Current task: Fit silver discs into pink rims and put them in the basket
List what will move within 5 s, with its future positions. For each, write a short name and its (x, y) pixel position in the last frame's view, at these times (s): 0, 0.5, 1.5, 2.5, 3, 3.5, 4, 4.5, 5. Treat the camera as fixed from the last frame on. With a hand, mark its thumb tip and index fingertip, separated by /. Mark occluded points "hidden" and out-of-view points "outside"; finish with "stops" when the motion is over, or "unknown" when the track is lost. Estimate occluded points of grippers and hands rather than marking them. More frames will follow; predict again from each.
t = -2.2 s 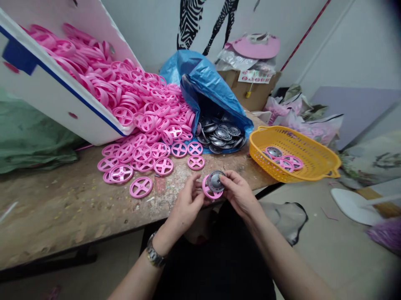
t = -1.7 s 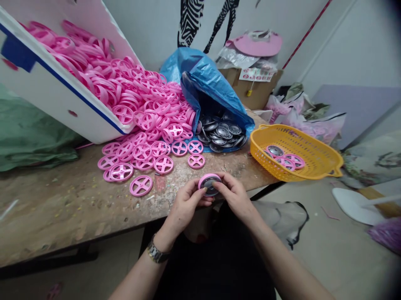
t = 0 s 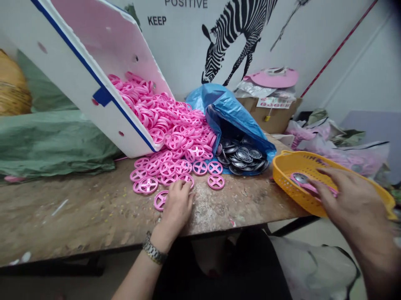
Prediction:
pink wheel rim: (216, 182) (214, 182) (225, 197) (216, 200) (217, 201) (220, 204) (230, 208) (229, 209) (243, 213)
silver disc: hidden hidden hidden (243, 163) (227, 195) (221, 203) (230, 211) (229, 211) (242, 217)
left hand: (192, 192)/(194, 185) (208, 204)/(209, 203) (222, 200)/(220, 191) (216, 197)/(215, 198) (216, 196)/(219, 198) (222, 203)/(222, 197) (229, 216)/(232, 206) (230, 216)/(232, 206) (239, 220)/(242, 205)
right hand: (309, 179)/(306, 174) (215, 188)/(215, 187) (233, 194)/(232, 198) (245, 161)/(244, 162) (239, 202)/(232, 200) (238, 213)/(227, 206) (233, 208)/(231, 207) (231, 207)/(232, 209) (241, 208)/(240, 209)

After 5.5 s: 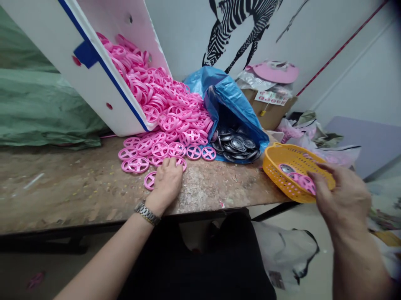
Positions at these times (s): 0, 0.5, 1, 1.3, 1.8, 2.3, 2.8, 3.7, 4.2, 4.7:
pink wheel rim: (267, 191) (312, 185) (312, 185) (312, 185) (312, 185) (312, 185) (312, 185) (312, 185) hidden hidden
pink wheel rim: (179, 165) (202, 184) (201, 184) (200, 181) (212, 190) (213, 188) (215, 194) (226, 192) (266, 186) (310, 180)
silver disc: hidden hidden hidden (228, 149) (216, 184) (213, 190) (215, 198) (225, 196) hidden hidden
pink wheel rim: hidden (179, 166) (179, 166) (179, 166) (179, 166) (179, 166) (179, 166) (179, 166) (180, 167) (197, 181)
left hand: (178, 171)/(179, 172) (202, 192)/(202, 184) (208, 191)/(203, 172) (206, 188)/(198, 162) (215, 197)/(213, 167) (213, 191)/(213, 183) (215, 196)/(218, 196) (219, 197)/(225, 182) (181, 173)/(183, 173) (196, 186)/(196, 190)
right hand: (307, 170)/(312, 164) (237, 157)/(234, 157) (218, 142)/(222, 143) (226, 145)/(229, 151) (218, 182)/(221, 184) (216, 186)/(219, 181) (217, 193)/(216, 193) (229, 194)/(227, 189) (299, 169)/(298, 163) (219, 185)/(211, 172)

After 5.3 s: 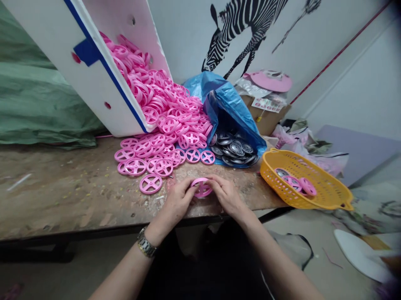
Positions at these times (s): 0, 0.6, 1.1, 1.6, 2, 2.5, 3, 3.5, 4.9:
pink wheel rim: (202, 187) (199, 187) (197, 186) (195, 180) (204, 187) (211, 192) (212, 196) (221, 198) (308, 194)
silver disc: hidden hidden (228, 138) (216, 173) (207, 188) (211, 196) (212, 198) (221, 200) (308, 193)
left hand: (199, 185)/(202, 184) (197, 185)/(199, 189) (195, 184)/(197, 187) (197, 180)/(195, 179) (206, 190)/(206, 184) (209, 195)/(213, 192) (211, 200)/(215, 193) (216, 207)/(220, 187) (184, 180)/(186, 174)
right hand: (208, 179)/(201, 181) (222, 140)/(222, 138) (231, 133)/(230, 134) (219, 171)/(223, 171) (211, 186)/(214, 188) (213, 196)/(211, 194) (213, 195)/(214, 199) (218, 199)/(217, 198) (216, 140)/(221, 138)

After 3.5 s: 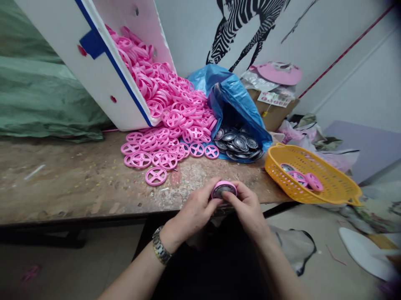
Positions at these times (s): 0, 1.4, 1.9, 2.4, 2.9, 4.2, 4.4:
pink wheel rim: (224, 191) (314, 188) stops
silver disc: (224, 193) (314, 187) stops
pink wheel rim: hidden (191, 179) (191, 180) (200, 177) (215, 192) (218, 194) (221, 196)
silver disc: hidden hidden (226, 132) (220, 172) (222, 187) (218, 198) (221, 201)
left hand: (219, 198)/(223, 179) (188, 173)/(190, 166) (190, 175)/(191, 176) (202, 175)/(201, 173) (207, 192)/(216, 183) (217, 194)/(222, 192) (220, 196)/(224, 195)
right hand: (222, 191)/(221, 190) (220, 134)/(225, 132) (226, 130)/(228, 134) (222, 172)/(224, 175) (226, 185)/(222, 184) (222, 195)/(220, 193) (225, 196)/(222, 195)

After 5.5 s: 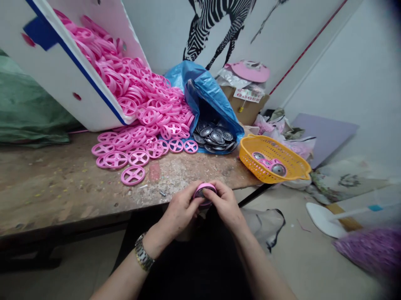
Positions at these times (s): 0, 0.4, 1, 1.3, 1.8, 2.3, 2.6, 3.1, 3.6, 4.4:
pink wheel rim: (205, 193) (214, 193) hidden hidden hidden hidden hidden hidden hidden hidden
silver disc: (205, 195) (213, 196) hidden hidden hidden hidden hidden hidden hidden hidden
pink wheel rim: (133, 175) (133, 175) (133, 176) (134, 176) (145, 175) (188, 197) (202, 205) (191, 192) (185, 195) (189, 194)
silver disc: hidden hidden hidden hidden hidden hidden hidden hidden (216, 145) (213, 187)
left hand: (202, 198)/(207, 184) (211, 202)/(214, 185) (147, 176)/(141, 164) (143, 181)/(129, 167) (152, 180)/(141, 161) (191, 209)/(192, 180) (204, 216)/(207, 188) (195, 196)/(192, 188) (189, 197)/(186, 191) (189, 197)/(191, 192)
right hand: (204, 190)/(204, 193) (212, 192)/(211, 191) unknown

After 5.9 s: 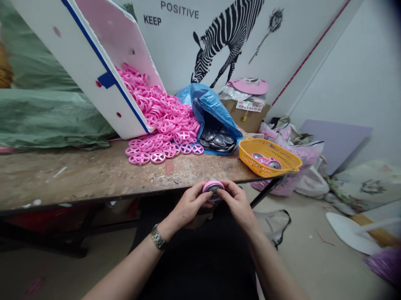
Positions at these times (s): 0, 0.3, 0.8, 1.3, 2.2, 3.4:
pink wheel rim: (197, 149) (197, 149) (197, 149) (197, 149) (197, 149) (185, 170)
left hand: (213, 192)/(216, 186) (210, 191)/(215, 190) (207, 190)/(210, 185) (205, 190)/(210, 182) (187, 166)/(185, 163) (184, 161)/(183, 163)
right hand: (216, 189)/(214, 186) (214, 193)/(213, 192) (210, 185)/(210, 186) (209, 184)/(208, 187) (229, 151)/(228, 149) (194, 161)/(190, 157)

